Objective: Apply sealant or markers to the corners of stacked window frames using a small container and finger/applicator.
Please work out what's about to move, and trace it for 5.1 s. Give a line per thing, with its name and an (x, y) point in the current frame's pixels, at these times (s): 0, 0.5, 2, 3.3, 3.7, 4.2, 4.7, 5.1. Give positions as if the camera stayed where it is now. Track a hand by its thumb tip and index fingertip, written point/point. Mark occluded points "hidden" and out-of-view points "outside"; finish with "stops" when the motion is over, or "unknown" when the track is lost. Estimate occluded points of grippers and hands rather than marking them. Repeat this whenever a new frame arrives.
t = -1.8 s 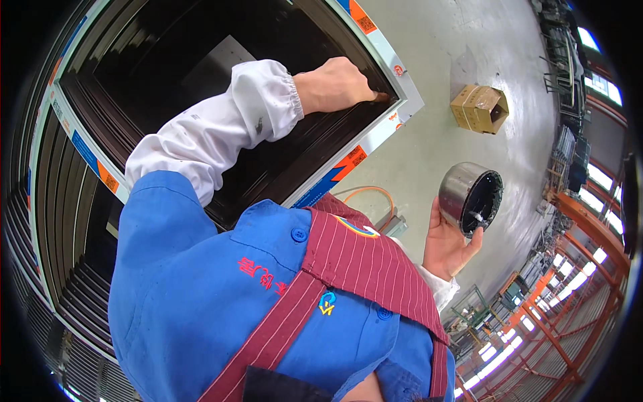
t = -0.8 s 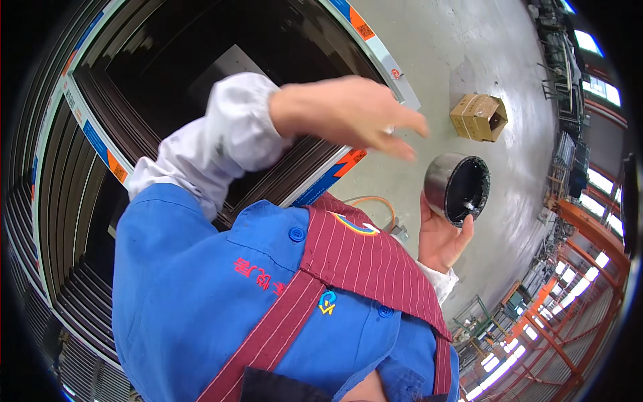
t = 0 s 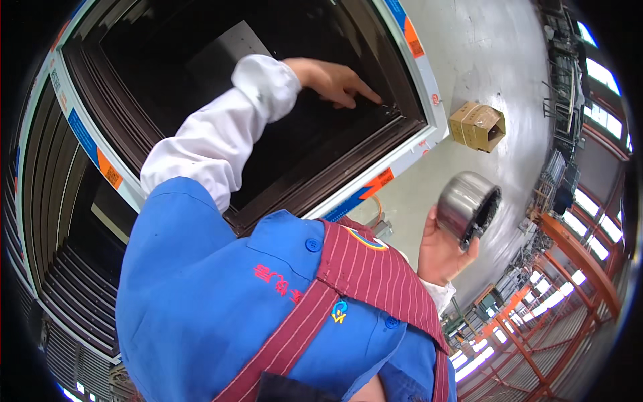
left hand: (350, 102)/(381, 102) (357, 109)/(400, 116) (356, 105)/(389, 112) (364, 112)/(398, 109) (346, 118)/(378, 122) (367, 97)/(397, 107) (358, 97)/(388, 97) (343, 118)/(377, 118)
right hand: (478, 240)/(469, 204) (484, 237)/(474, 203) (483, 247)/(479, 211) (481, 252)/(476, 216) (483, 251)/(477, 215) (483, 249)/(476, 213) (484, 252)/(477, 215) (492, 235)/(481, 197)

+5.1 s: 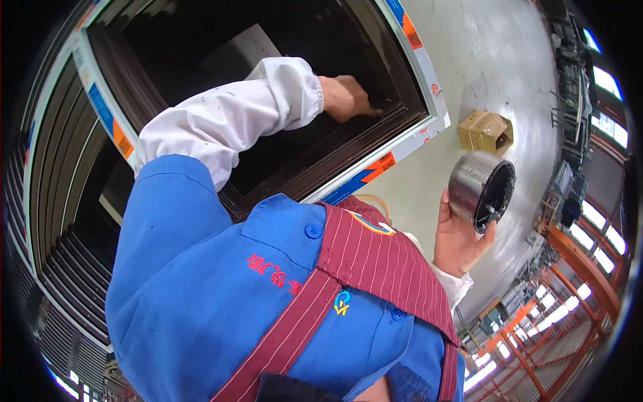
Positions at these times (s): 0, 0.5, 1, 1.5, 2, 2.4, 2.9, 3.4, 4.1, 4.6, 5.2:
round metal sealant cup: (482, 190) (474, 126) (460, 111) (471, 74) (456, 12) outside outside outside outside outside (453, 198)
left hand: (349, 112)/(382, 113) (355, 118)/(361, 100) (483, 168)/(458, 148) (504, 101)/(472, 85) (505, 56)/(480, 67) (439, 33)/(400, 21) (248, 150)/(247, 209) (227, 191)/(238, 245) (227, 152)/(227, 207) (316, 199)/(272, 212) (420, 289)/(400, 295)
right hand: (496, 223)/(484, 186) (501, 154)/(480, 122) (485, 124)/(458, 111) (495, 76)/(473, 72) (481, 11)/(453, 11) outside outside outside outside outside (483, 179)/(445, 191)

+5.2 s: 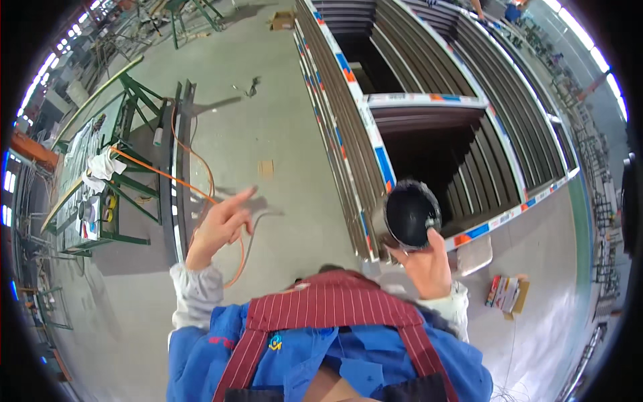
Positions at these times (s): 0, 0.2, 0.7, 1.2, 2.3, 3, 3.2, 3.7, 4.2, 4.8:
round metal sealant cup: (408, 216) (368, 188) (388, 116) (397, 110) (399, 104) (406, 95) stops
left hand: (247, 214)/(253, 189) (297, 177)/(319, 157) (376, 111)/(367, 113) (381, 81)/(379, 91) (458, 107)/(478, 106) (465, 111)/(482, 109) (469, 113)/(481, 111) (460, 109)/(471, 113) (468, 114)/(469, 118) (462, 109)/(473, 112)
right hand: (433, 228)/(412, 211) (393, 197)/(372, 182) (396, 130)/(392, 126) (395, 119)/(395, 114) (389, 91)/(396, 107) (398, 79)/(404, 98) stops

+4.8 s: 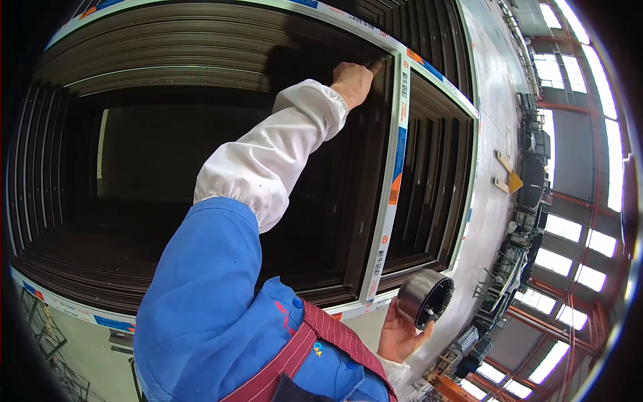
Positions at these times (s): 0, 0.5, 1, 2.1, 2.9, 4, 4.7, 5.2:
round metal sealant cup: (426, 297) (425, 299) (408, 311) (373, 316) (404, 310) (401, 306) (400, 310) (398, 317)
left hand: (360, 80)/(371, 64) (372, 93)/(369, 92) (411, 287)/(419, 267) (329, 127)/(350, 113) (354, 86)/(366, 75) (366, 83)/(365, 79) (355, 83)/(368, 68) (358, 114)/(357, 111)
right hand: (433, 324)/(426, 300) (432, 325)/(425, 301) (417, 337)/(408, 311) (384, 344)/(378, 313) (412, 336)/(407, 308) (410, 332)/(404, 303) (407, 335)/(403, 308) (405, 345)/(402, 315)

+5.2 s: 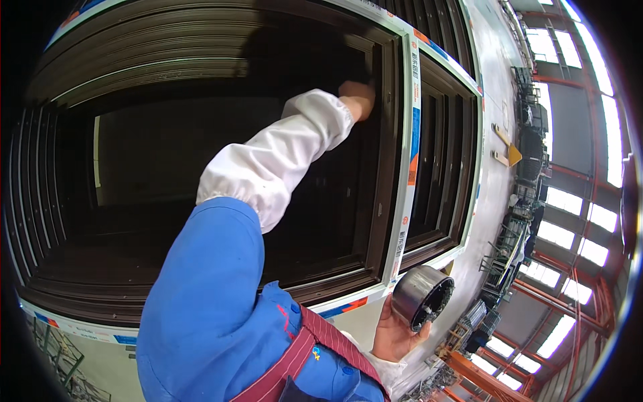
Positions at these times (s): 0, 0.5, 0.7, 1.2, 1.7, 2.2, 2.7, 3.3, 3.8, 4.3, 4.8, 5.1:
round metal sealant cup: (423, 297) (392, 311) (390, 317) (376, 336) (384, 354) (382, 355) stops
left hand: (365, 96)/(363, 92) (406, 335)/(420, 309) (369, 364)/(364, 342) (329, 279)/(364, 280) (345, 267)/(377, 268) (345, 265)/(371, 259) (344, 263)/(370, 267) (346, 256)/(371, 260) (337, 255)/(376, 271) (354, 251)/(379, 278) (346, 254)/(376, 279) (334, 256)/(366, 278)
right hand: (432, 324)/(426, 295) (403, 334)/(394, 308) (388, 340)/(377, 324) (385, 359)/(384, 331) (386, 375)/(384, 351) unknown

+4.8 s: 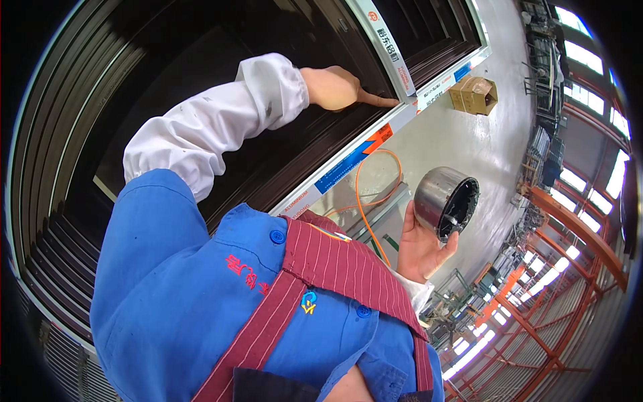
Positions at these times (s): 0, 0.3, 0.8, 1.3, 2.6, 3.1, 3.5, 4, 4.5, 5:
round metal sealant cup: (446, 204) (447, 205) (449, 207) (447, 211) (446, 213) (444, 212) (443, 211) (441, 211) (429, 190) (426, 191)
left hand: (345, 95)/(395, 106) (328, 103)/(382, 110) (336, 84)/(387, 81) (330, 109)/(376, 110) (338, 107)/(384, 101) (340, 105)/(383, 102) (345, 105)/(387, 102) (325, 145)/(350, 132) (396, 236)/(386, 202) (330, 98)/(374, 95)

